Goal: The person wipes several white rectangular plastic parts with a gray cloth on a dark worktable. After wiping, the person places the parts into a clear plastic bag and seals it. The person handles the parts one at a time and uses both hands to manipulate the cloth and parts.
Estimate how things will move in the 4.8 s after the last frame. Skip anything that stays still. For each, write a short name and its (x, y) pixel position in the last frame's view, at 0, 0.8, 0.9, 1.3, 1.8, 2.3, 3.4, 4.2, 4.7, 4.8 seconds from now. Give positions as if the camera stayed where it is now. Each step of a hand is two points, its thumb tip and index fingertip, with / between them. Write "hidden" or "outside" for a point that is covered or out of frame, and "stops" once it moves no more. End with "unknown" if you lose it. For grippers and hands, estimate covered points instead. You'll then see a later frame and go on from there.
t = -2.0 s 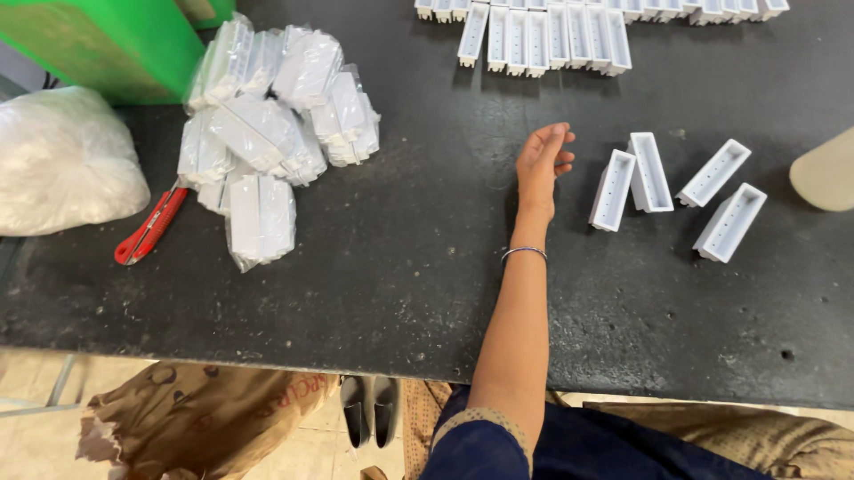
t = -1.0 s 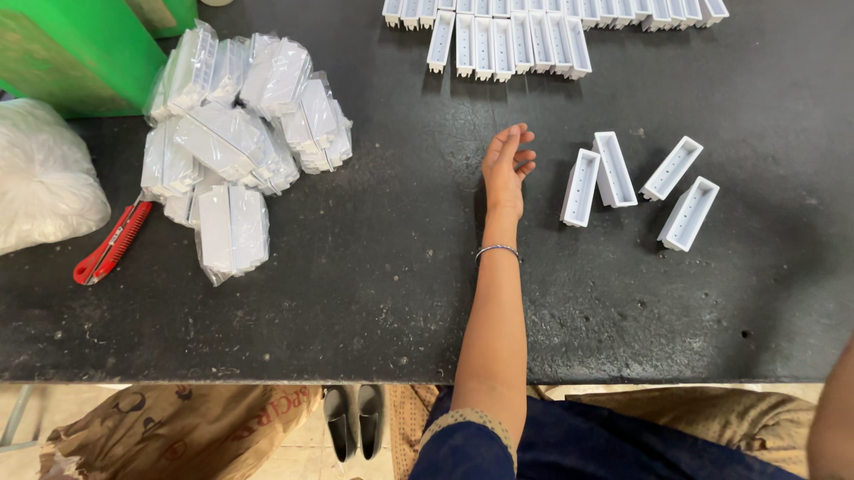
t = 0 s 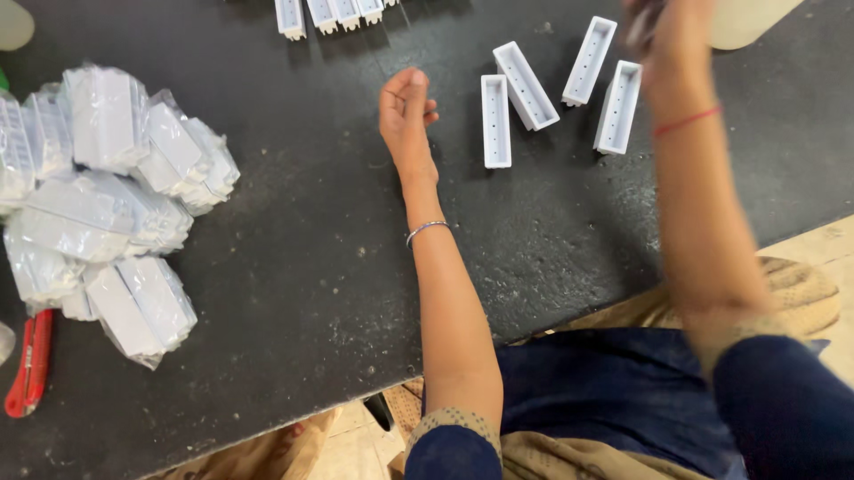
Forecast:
white rectangular plastic part: (495, 121) (482, 95) (473, 94) (439, 94) (461, 91) (491, 89) (464, 91) (443, 94) (455, 91) (455, 91)
gray cloth: (643, 24) (571, 45) (571, 45) (528, 55) (519, 68) (507, 67) (487, 89) (476, 81) (487, 96) (487, 95)
left hand: (420, 79)/(418, 74) (485, 108)/(456, 108) (475, 102)/(450, 104) (417, 92)/(418, 83) (446, 76)/(439, 61) (503, 94)/(472, 55) (481, 100)/(445, 45) (456, 87)/(423, 59) (467, 93)/(435, 53) (468, 93)/(437, 53)
right hand: outside (611, 8)/(557, 28) (610, 7)/(554, 26) (562, 30)/(506, 37) (552, 44)/(510, 34) (531, 56)/(506, 39) (492, 122)/(481, 56) (509, 80)/(498, 69) (500, 92)/(496, 75) (498, 94)/(497, 78)

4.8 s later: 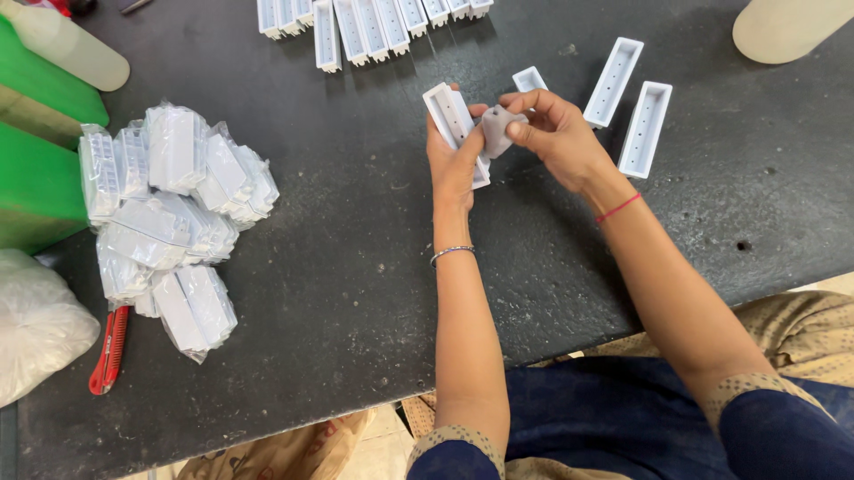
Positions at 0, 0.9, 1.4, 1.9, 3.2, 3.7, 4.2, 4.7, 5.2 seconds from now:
white rectangular plastic part: (456, 133) (464, 133) (496, 139) (441, 136) (426, 140) (428, 137) (483, 138) (484, 142) (434, 140)
gray cloth: (499, 129) (553, 81) (532, 84) (468, 214) (489, 148) (504, 125) (534, 90) (499, 132) (486, 181)
left hand: (483, 127)/(454, 89) (436, 114)/(467, 101) (484, 107)/(491, 87) (420, 112)/(426, 91) (396, 115)/(425, 99) (414, 125)/(431, 111) (467, 108)/(475, 87) (468, 111)/(473, 91) (411, 115)/(433, 116)
right hand: (510, 128)/(510, 113) (562, 75)/(555, 65) (533, 99)/(536, 64) (484, 210)/(460, 203) (503, 158)/(485, 135) (510, 134)/(498, 109) (534, 93)/(540, 73) (505, 149)/(491, 129) (498, 188)/(477, 172)

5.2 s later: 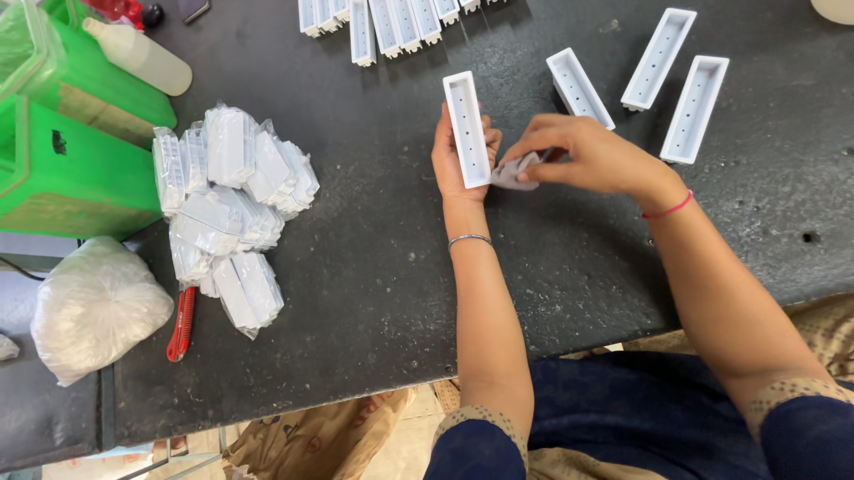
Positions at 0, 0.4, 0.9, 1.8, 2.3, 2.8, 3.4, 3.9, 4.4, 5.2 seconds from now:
white rectangular plastic part: (467, 129) (473, 128) (503, 119) (467, 121) (453, 130) (465, 135) (462, 137) (479, 135) (477, 138) (497, 139)
gray cloth: (518, 171) (552, 98) (581, 72) (519, 156) (535, 149) (542, 132) (551, 114) (563, 91) (568, 79) (562, 125)
left hand: (443, 105)/(465, 104) (443, 106)/(470, 95) (478, 102)/(484, 78) (448, 117)/(426, 97) (420, 129)/(413, 110) (443, 118)/(446, 105) (433, 118)/(457, 96) (438, 114)/(480, 93) (445, 116)/(473, 103) (484, 111)/(507, 98)
right hand: (529, 177)/(508, 161) (552, 105)/(548, 78) (580, 72)/(584, 46) (513, 164)/(515, 148) (531, 152)/(533, 138) (539, 133)/(543, 116) (549, 114)/(555, 94) (562, 88)/(572, 66) (583, 67)/(576, 60) (567, 79)/(554, 73)

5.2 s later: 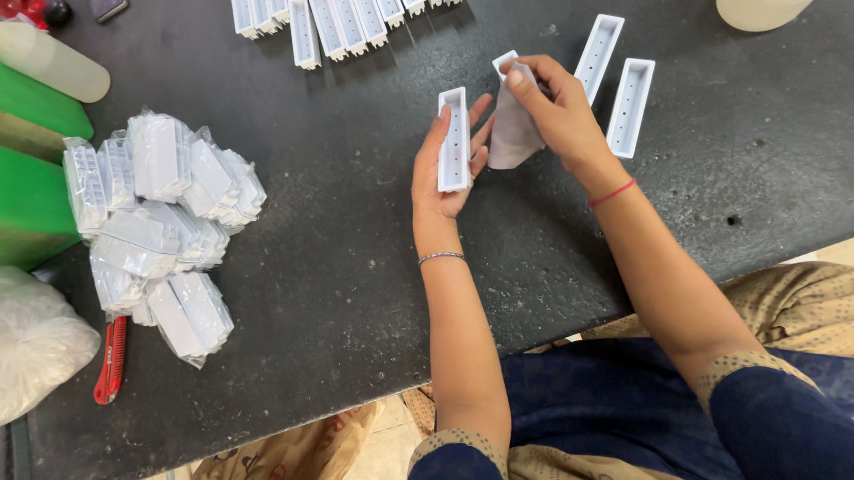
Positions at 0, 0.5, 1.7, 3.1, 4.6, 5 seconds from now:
white rectangular plastic part: (452, 139) (426, 141) (462, 142) (403, 155) (394, 145) (394, 145)
white rectangular plastic part: (512, 75) (512, 75) (512, 75) (512, 75) (528, 96) (502, 91)
gray cloth: (514, 123) (482, 101) (484, 112) (524, 95) (554, 45) (565, 28)
left hand: (437, 110)/(459, 98) (393, 117)/(429, 94) (437, 117)/(461, 107) (378, 116)/(385, 96) (550, 129)/(493, 83) (489, 124)/(457, 104)
right hand: (516, 78)/(503, 73) (504, 109)/(496, 93) (476, 122)/(478, 93) (529, 97)/(521, 78) (598, 28)/(566, 24) (590, 28)/(578, 28)

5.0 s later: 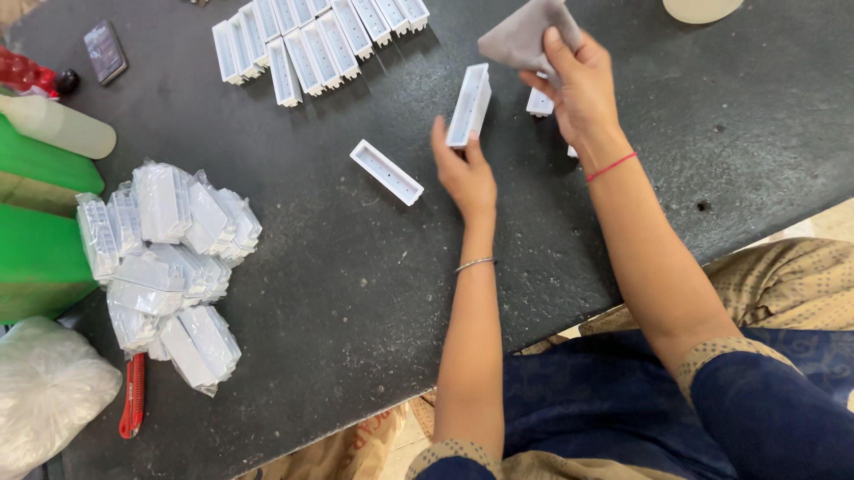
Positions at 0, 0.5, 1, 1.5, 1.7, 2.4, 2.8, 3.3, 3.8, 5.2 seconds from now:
white rectangular plastic part: (387, 172) (387, 172) (387, 172) (387, 172) (387, 172) (387, 172) (387, 172) (387, 172) (387, 172) (419, 149)
white rectangular plastic part: (468, 105) (436, 160) (441, 170) (443, 176) (424, 173) (410, 181) (402, 179) (348, 193) (377, 177) (399, 157)
gray cloth: (528, 37) (543, 62) (491, 95) (454, 125) (431, 159) (461, 127) (435, 182) (454, 217) (449, 211) (463, 176)
left hand: (470, 135)/(437, 119) (407, 143)/(427, 126) (420, 133)/(438, 124) (424, 133)/(434, 123) (399, 139)/(409, 128) (392, 140)/(408, 129) (375, 150)/(385, 136) (317, 190)/(325, 174) (345, 168)/(357, 149) (403, 151)/(391, 140)
right hand: (552, 35)/(542, 35) (562, 42)/(560, 29) (480, 97)/(489, 85) (459, 138)/(440, 113) (460, 166)/(423, 159) (481, 129)/(448, 126) (457, 180)/(422, 183) (473, 211)/(442, 220) (458, 213)/(417, 197) (473, 178)/(448, 163)

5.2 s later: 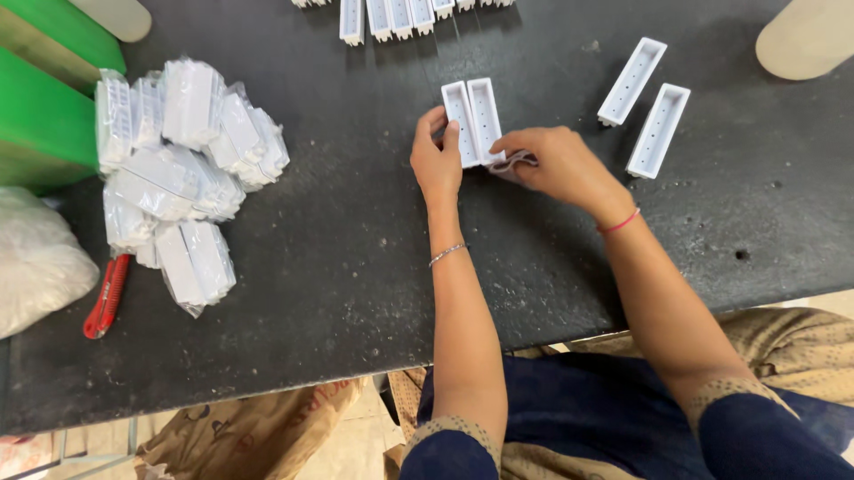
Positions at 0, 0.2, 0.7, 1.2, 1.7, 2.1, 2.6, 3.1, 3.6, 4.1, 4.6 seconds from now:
white rectangular plastic part: (487, 120) (490, 115) (490, 115) (490, 115) (493, 100) (491, 99) (496, 99) (580, 30) outside outside outside
white rectangular plastic part: (460, 124) (464, 126) (464, 126) (464, 126) (475, 121) (477, 121) (481, 116) (562, 46) outside outside outside
gray cloth: (511, 164) (543, 145) (580, 109) (449, 114) (434, 122) (438, 121) (439, 120) (442, 121) (450, 123) stops
left hand: (450, 123)/(441, 109) (434, 113)/(425, 105) (419, 103)/(423, 98) (431, 104)/(425, 91) (412, 116)/(412, 111) (416, 114)/(416, 110) (417, 113)/(417, 109) (420, 115)/(420, 110) (428, 116)/(430, 111) (430, 114)/(433, 109) (433, 112)/(437, 108)
right hand: (520, 168)/(499, 146) (548, 151)/(532, 127) (573, 111)/(578, 95) (499, 85)/(493, 74) (502, 109)/(508, 98) (506, 121)/(512, 102) (509, 117)/(519, 103) (598, 37)/(599, 28) outside outside outside

